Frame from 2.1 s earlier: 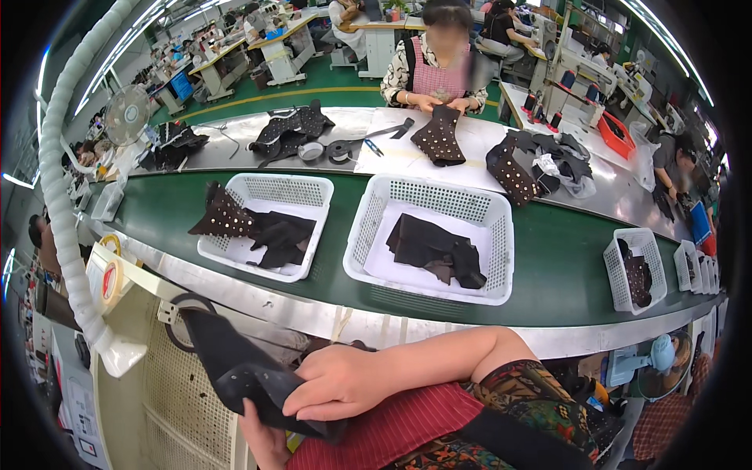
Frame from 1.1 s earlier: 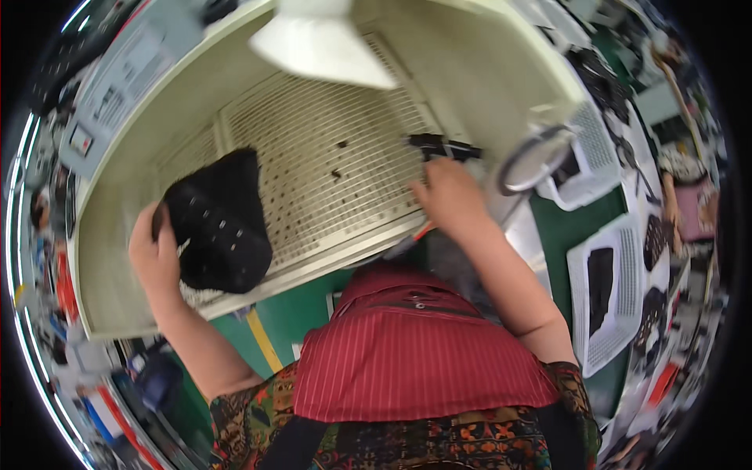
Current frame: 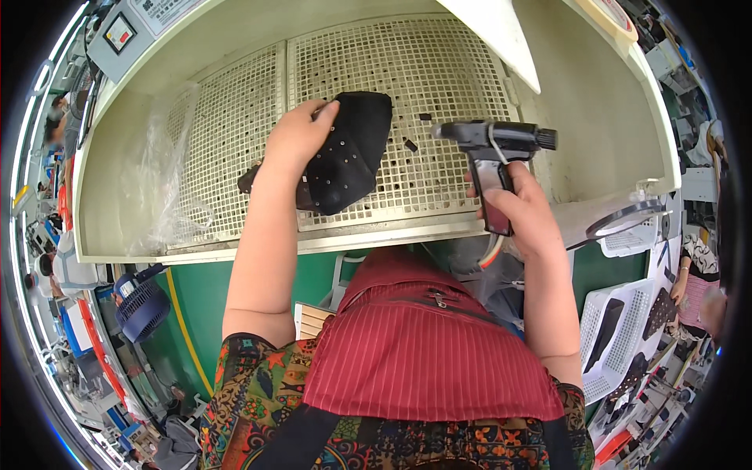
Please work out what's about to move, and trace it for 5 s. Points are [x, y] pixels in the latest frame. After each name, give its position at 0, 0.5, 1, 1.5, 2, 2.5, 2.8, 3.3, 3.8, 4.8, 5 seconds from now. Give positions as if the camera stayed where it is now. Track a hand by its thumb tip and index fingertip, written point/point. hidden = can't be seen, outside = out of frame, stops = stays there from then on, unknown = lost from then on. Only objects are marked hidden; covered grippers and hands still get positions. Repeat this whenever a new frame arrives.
studded dark brown shoe upper: [345, 153] [341, 154] [342, 152] [340, 152] [326, 136] [416, 228] [614, 233] [651, 206] [651, 206] [641, 207] [640, 206]
black glue spray gun: [493, 147] [460, 164] [452, 185] [453, 149] [490, 142] hidden hidden hidden [488, 159] stops
white plastic basket: [629, 235] [629, 235] [629, 235] [629, 235] [629, 235] [629, 235] [629, 235] [629, 235] [629, 235] [606, 177] [602, 176]
left hand: [332, 105]/[326, 105] [312, 104]/[311, 111] [311, 103]/[310, 109] [314, 102]/[312, 108] [292, 108]/[292, 111] [479, 327]/[474, 254] [714, 279]/[699, 255] unknown
right hand: [488, 193]/[482, 163] [454, 199]/[464, 169] [454, 217]/[462, 188] [442, 187]/[448, 159] [477, 171]/[478, 162] [524, 285]/[518, 261] [553, 346]/[556, 328] [549, 370]/[555, 354] [601, 245]/[594, 239] [600, 266]/[607, 258] [598, 264]/[605, 258]

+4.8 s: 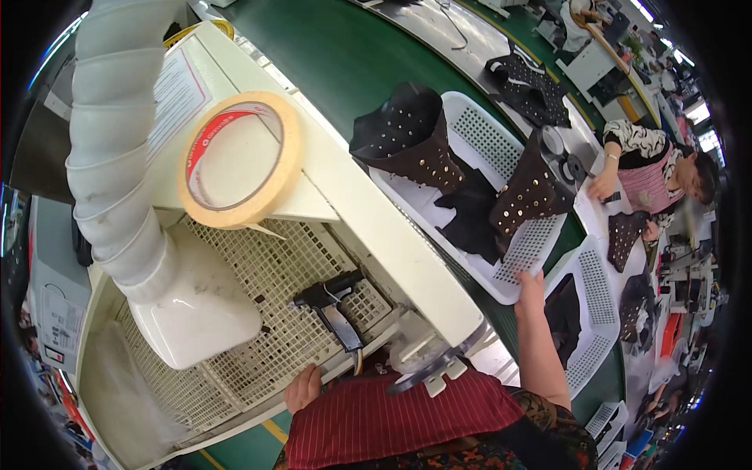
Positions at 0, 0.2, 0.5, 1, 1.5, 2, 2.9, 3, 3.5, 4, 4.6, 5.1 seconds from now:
studded dark brown shoe upper: [531, 190] [530, 189] [461, 119] [346, 23] stops
white plastic basket: [472, 197] [470, 196] [404, 120] [337, 46] stops
white plastic basket: [606, 423] [606, 423] [606, 423] [606, 423] [606, 423] [606, 423] [602, 431] [600, 432] [601, 432] [600, 405] [602, 395] [602, 395]
studded dark brown shoe upper: [603, 439] [603, 439] [603, 439] [603, 439] [603, 439] [603, 439] [603, 439] [603, 439] [603, 439] [603, 439] [602, 403] [532, 441]
left hand: [328, 382]/[317, 370] [323, 383]/[317, 371] [322, 382]/[318, 370] [324, 376]/[310, 365] [315, 360]/[292, 341] [309, 342]/[282, 332] [295, 336]/[275, 332] [295, 335]/[273, 329] [293, 329]/[268, 318] [297, 331]/[266, 319] [288, 349]/[266, 335] [514, 399]/[528, 375]
right hand: [519, 277]/[526, 258] [516, 277]/[524, 259] [432, 177]/[444, 170] [418, 230]/[410, 211] [534, 358]/[528, 352] [575, 394]/[580, 390] [581, 437]/[585, 440] [572, 444]/[577, 444] [582, 425]/[584, 426] [568, 390]/[571, 389] [608, 431]/[616, 426] [558, 449]/[568, 443]

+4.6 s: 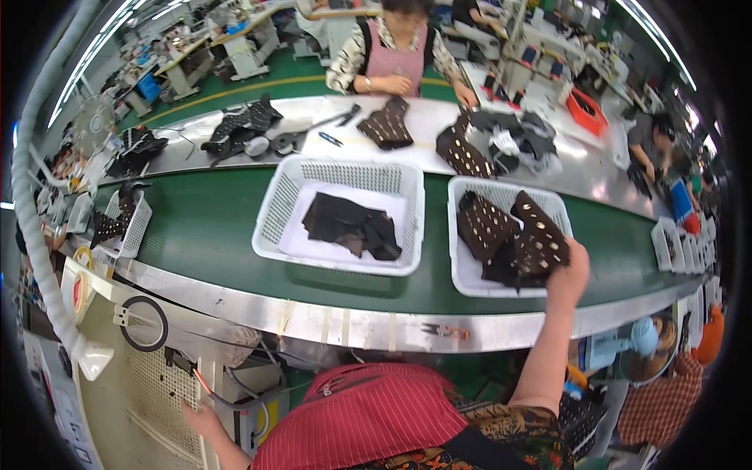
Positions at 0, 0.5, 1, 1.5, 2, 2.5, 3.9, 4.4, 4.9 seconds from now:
black glue spray gun: [181, 362] [181, 362] [181, 362] [181, 362] [181, 362] [181, 362] [146, 396] stops
studded dark brown shoe upper: [539, 239] [307, 359] [287, 346] [299, 349] [280, 369] [196, 435] [173, 434] stops
left hand: [198, 403]/[182, 400] [255, 331]/[282, 307] [252, 333]/[244, 336] [262, 357]/[261, 347] [249, 385]/[248, 370] [178, 455]/[173, 448] [155, 429]/[160, 429] stops
right hand: [561, 253]/[564, 238] [355, 351]/[343, 336] [333, 349]/[317, 307] [327, 325]/[322, 309] [307, 346]/[278, 339] [193, 397]/[174, 391] [162, 407]/[162, 396] [156, 403]/[151, 390] [160, 401]/[154, 389]

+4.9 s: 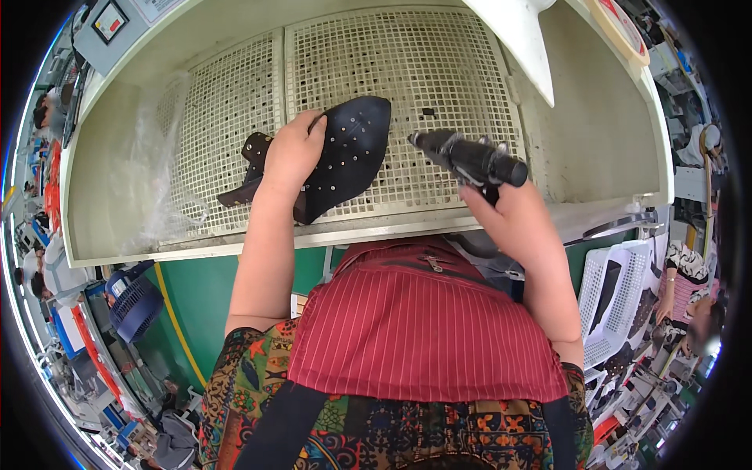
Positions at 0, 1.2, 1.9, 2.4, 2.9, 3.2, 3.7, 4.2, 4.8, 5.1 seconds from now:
black glue spray gun: [470, 160] [391, 183] [319, 187] [380, 174] [371, 186] [379, 179] [403, 158] [442, 157] [489, 129] [499, 145]
studded dark brown shoe upper: [341, 155] [313, 136] [323, 137] [314, 149] [315, 144] [317, 144] [329, 131] [335, 127] [339, 128] [318, 138]
left hand: [323, 119]/[320, 114] [268, 168]/[267, 155] [280, 166]/[280, 153] [272, 183]/[272, 168] [277, 175]/[276, 161] [281, 175]/[280, 159] [302, 136]/[301, 126] [310, 132]/[307, 125] [308, 153]/[303, 140] [263, 140]/[263, 127]
right hand: [466, 192]/[474, 164] [401, 213]/[398, 182] [335, 213]/[342, 193] [384, 210]/[385, 183] [381, 216]/[379, 181] [391, 209]/[387, 176] [406, 190]/[414, 158] [440, 188]/[446, 160] [478, 150]/[479, 146] [499, 162]/[505, 156]

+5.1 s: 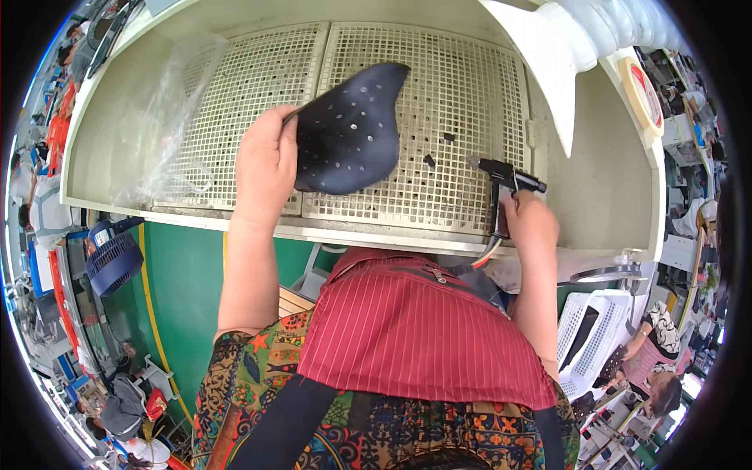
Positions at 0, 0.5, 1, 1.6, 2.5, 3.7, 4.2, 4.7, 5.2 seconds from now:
black glue spray gun: [508, 182] [528, 184] [528, 184] [528, 184] [514, 170] [431, 111] [471, 156] [465, 182] [461, 197]
studded dark brown shoe upper: [349, 135] [383, 179] [361, 137] [339, 141] [361, 120] [372, 120] [367, 138] [364, 154] [363, 156]
left hand: [297, 123]/[299, 110] [333, 134]/[292, 78] [311, 194]/[336, 186] [304, 88]/[320, 70] [321, 67]/[342, 55] [345, 69]/[363, 61] [334, 117]/[337, 118] [333, 147]/[329, 152] [326, 149]/[336, 150]
right hand: [505, 198]/[512, 194] [410, 114]/[415, 108] [406, 80]/[406, 76] [389, 145]/[380, 152] [503, 189]/[495, 187] [430, 155]/[444, 123] [461, 196]/[470, 168] [460, 213]/[472, 189] [458, 229]/[472, 201]

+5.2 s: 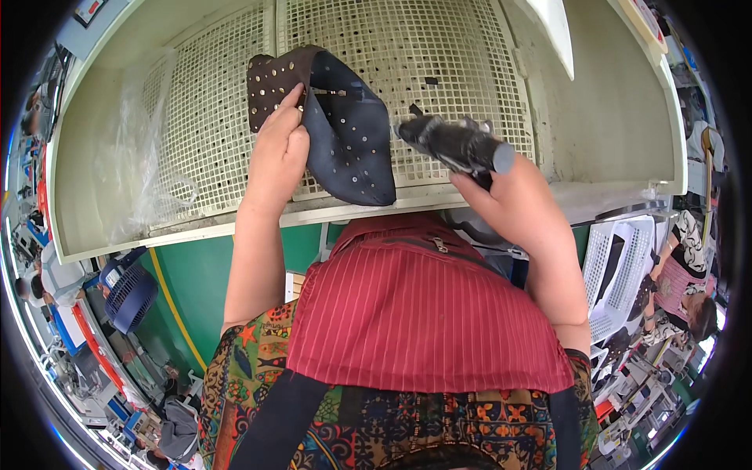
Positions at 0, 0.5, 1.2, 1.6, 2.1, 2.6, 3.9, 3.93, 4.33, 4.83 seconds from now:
black glue spray gun: [455, 146] [486, 109] [484, 124] stops
studded dark brown shoe upper: [336, 125] [295, 133] [468, 209] [611, 346] [597, 439] [554, 419] [557, 425] stops
studded dark brown shoe upper: hidden hidden [577, 370] [577, 370] [577, 370] [577, 370] [613, 392] [612, 390] [546, 328] [542, 308]
left hand: [296, 127]/[308, 125] [229, 106]/[235, 89] [507, 288]/[536, 273] [615, 358]/[625, 348] [551, 393]/[551, 387] [522, 307]/[521, 299] [592, 310]/[595, 296] [604, 312]/[608, 296] [576, 342]/[567, 322] [548, 317]/[543, 303]
right hand: [459, 182]/[469, 146] [472, 135]/[472, 133] [527, 335]/[522, 317] [591, 398]/[608, 365] [581, 430]/[586, 428] [550, 428]/[545, 431] [600, 395]/[607, 390] [596, 391]/[606, 387] [540, 374]/[546, 357] [500, 378]/[504, 362]

